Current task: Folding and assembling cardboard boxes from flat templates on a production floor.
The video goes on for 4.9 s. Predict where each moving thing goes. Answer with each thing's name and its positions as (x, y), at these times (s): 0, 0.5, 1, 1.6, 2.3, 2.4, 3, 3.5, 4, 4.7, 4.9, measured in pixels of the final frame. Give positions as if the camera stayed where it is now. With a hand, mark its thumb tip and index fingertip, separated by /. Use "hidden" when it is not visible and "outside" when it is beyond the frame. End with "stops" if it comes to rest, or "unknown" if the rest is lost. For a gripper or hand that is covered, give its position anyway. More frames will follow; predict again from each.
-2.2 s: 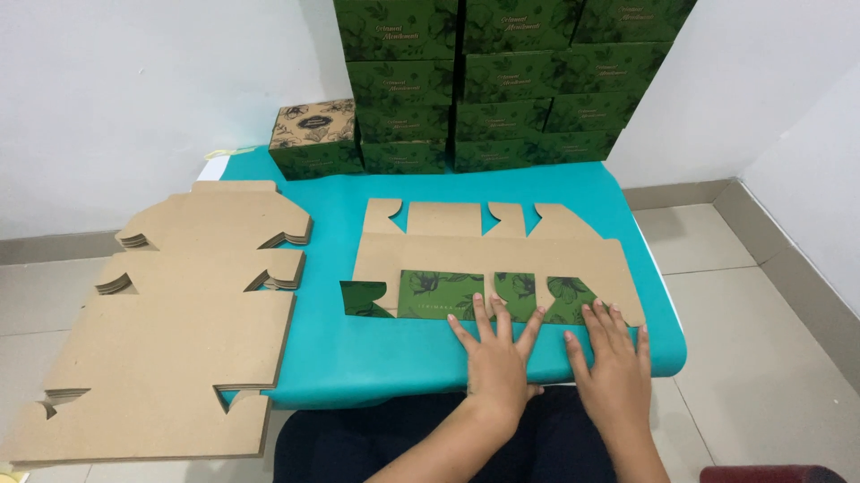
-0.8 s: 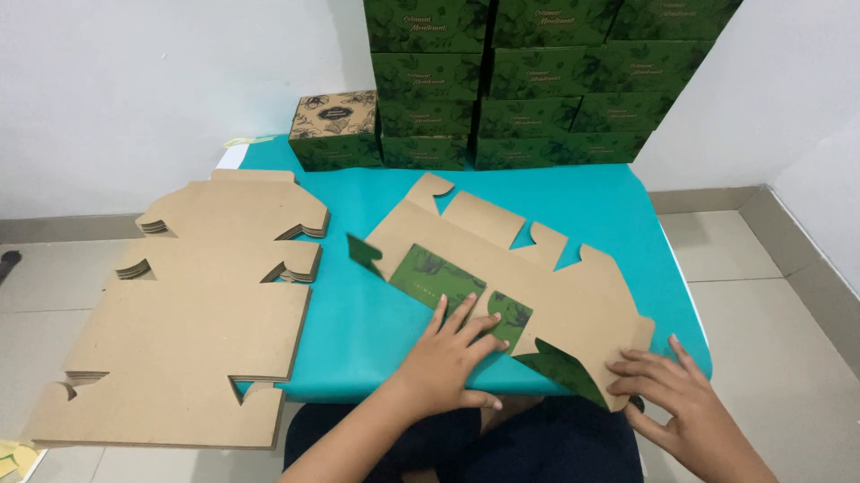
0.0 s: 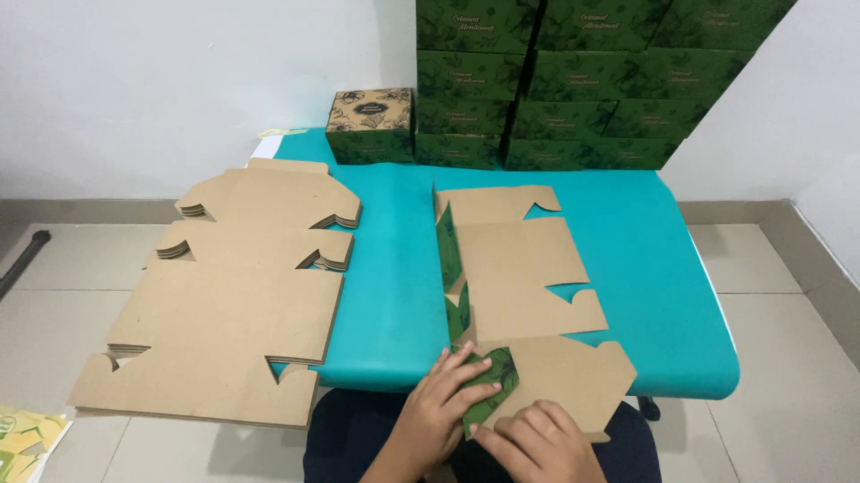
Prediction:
green and brown cardboard box template: (521, 298) (534, 281) (534, 279) (536, 280) (548, 273) stops
left hand: (483, 413)/(497, 386) (465, 394)/(467, 385) (466, 391)/(467, 385) (465, 389)/(466, 383) (410, 311)/(404, 300) (413, 314)/(402, 299) (415, 327)/(411, 320) stops
right hand: (490, 447)/(478, 429) (486, 403)/(483, 376) (504, 410)/(494, 376) (576, 401)/(560, 361) (462, 316)/(459, 289) (455, 299)/(451, 270) (443, 336)/(443, 314) (429, 343)/(435, 320) (478, 400)/(478, 343) (523, 321)/(529, 311) (482, 337)/(495, 321)

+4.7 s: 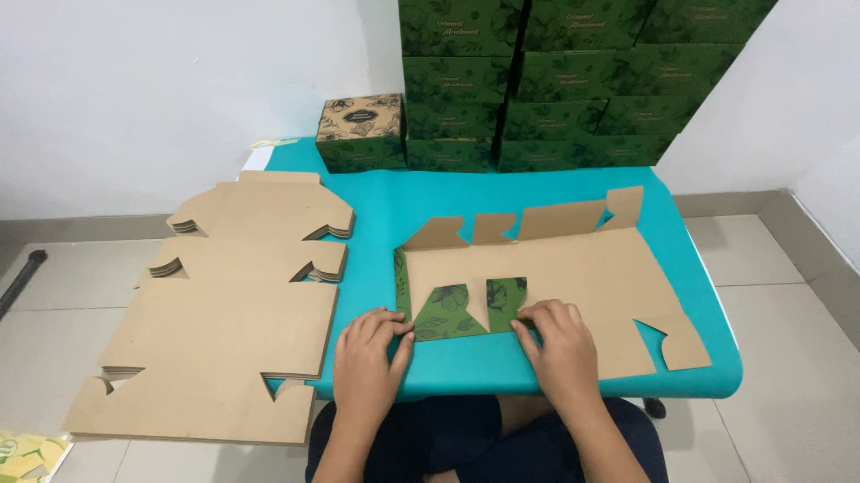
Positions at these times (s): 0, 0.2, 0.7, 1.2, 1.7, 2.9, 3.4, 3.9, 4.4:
green and brown cardboard box template: (540, 283) (543, 282) (543, 280) (540, 284) (515, 295) (516, 290) (512, 285) (516, 284) (510, 273)
left hand: (411, 338)/(407, 331) (412, 338)/(407, 331) (412, 335)/(408, 329) (555, 393)/(509, 315) (494, 391)/(472, 338) (531, 415)/(521, 325) (526, 409)/(518, 323) (528, 400)/(506, 314) (541, 377)/(500, 307)
right hand: (518, 327)/(524, 316) (477, 346)/(491, 329) (524, 329)/(520, 333) (523, 350)/(526, 340) (563, 367)/(566, 349) (582, 379)/(594, 344) (659, 369)/(680, 317) (665, 343)/(674, 314) (609, 328)/(607, 301)

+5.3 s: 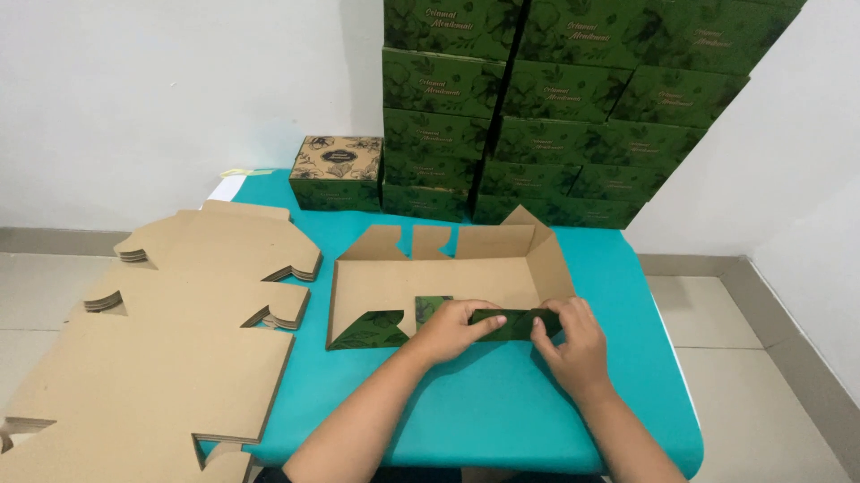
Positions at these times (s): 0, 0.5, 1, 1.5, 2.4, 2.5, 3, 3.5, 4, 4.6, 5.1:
green and brown cardboard box template: (457, 283) (452, 280) (450, 282) (452, 281) (467, 270) (469, 267) (460, 266) (459, 268) (457, 267) (459, 267) (513, 324)
left hand: (499, 322)/(503, 318) (491, 320)/(500, 319) (498, 321)/(506, 312) (457, 302)/(470, 263) (440, 294)/(465, 268) (454, 302)/(472, 267) (476, 298)/(485, 293) (479, 299)/(477, 284) (493, 308)/(491, 290) (492, 317)/(512, 292) (468, 315)/(471, 334)
right hand: (539, 315)/(540, 310) (543, 310)/(538, 304) (534, 314)/(529, 306) (534, 308)/(533, 299) (540, 305)/(536, 296) (538, 306)/(534, 299) (533, 316)/(526, 311) (528, 314)/(522, 309) (523, 317)/(519, 309) (518, 320)/(515, 311) (591, 296)/(574, 280)

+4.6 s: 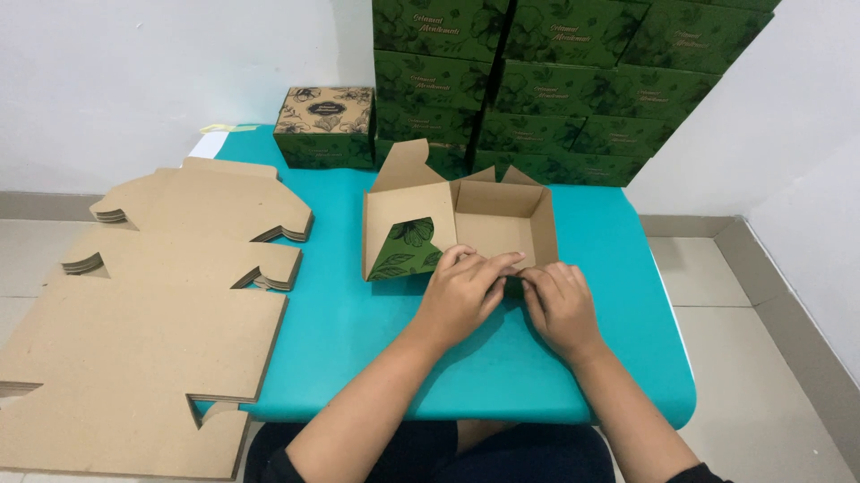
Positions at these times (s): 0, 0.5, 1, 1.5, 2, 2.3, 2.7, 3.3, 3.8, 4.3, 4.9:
green and brown cardboard box template: (464, 225) (522, 281) (523, 273) (532, 230) (530, 229) (529, 225) (527, 225) (528, 224) (523, 225) (506, 269) (500, 237)
left hand: (498, 276)/(520, 250) (475, 273)/(478, 292) (404, 225)/(424, 235) (494, 288)/(491, 278) (492, 288)/(489, 277) (493, 288)/(489, 277) (494, 277)/(487, 272) (495, 276)/(493, 276) (507, 278)/(492, 259) (454, 234)/(452, 224) (440, 215)/(441, 191)
right hand: (523, 279)/(520, 271) (597, 257)/(580, 240) (585, 277)/(576, 277) (544, 276)/(543, 271) (536, 274)/(531, 257) (536, 277)/(521, 265) (536, 278)/(516, 263) (536, 277)/(518, 262) (530, 282)/(530, 274) (555, 281)/(545, 286) (573, 197)/(572, 179)

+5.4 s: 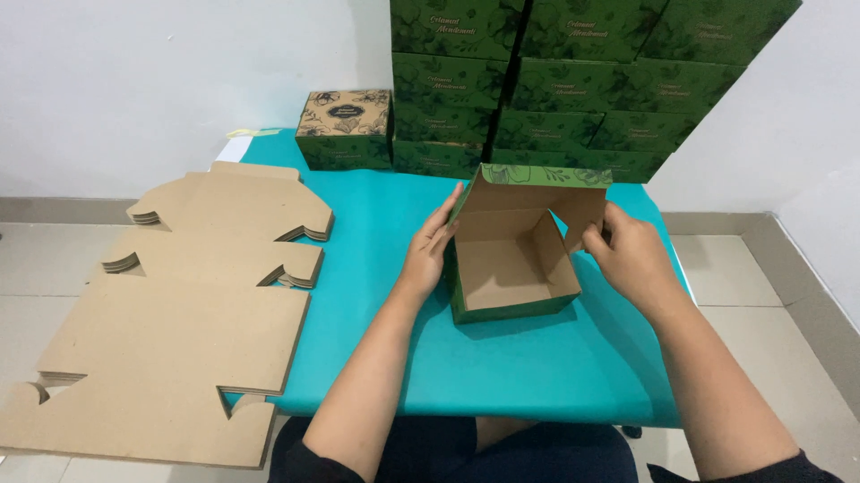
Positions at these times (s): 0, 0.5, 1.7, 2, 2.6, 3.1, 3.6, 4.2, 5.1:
green and brown cardboard box template: (521, 246) (539, 260) (513, 250) (516, 251) (519, 250) (524, 246) (528, 256) (535, 262) (521, 246)
left hand: (456, 219)/(460, 189) (477, 252)/(454, 181) (457, 217)/(449, 195) (446, 227)/(452, 204) (442, 228)/(453, 204) (454, 230)/(451, 198) (458, 253)/(472, 202) (506, 298)/(494, 230) (500, 262)/(462, 248)
right hand: (590, 232)/(598, 239) (603, 242)/(624, 212) (583, 267)/(589, 236) (587, 266)/(592, 237) (590, 266)/(597, 238) (586, 258)/(599, 226) (588, 254)/(579, 211) (592, 289)/(576, 255) (559, 276)/(582, 258)

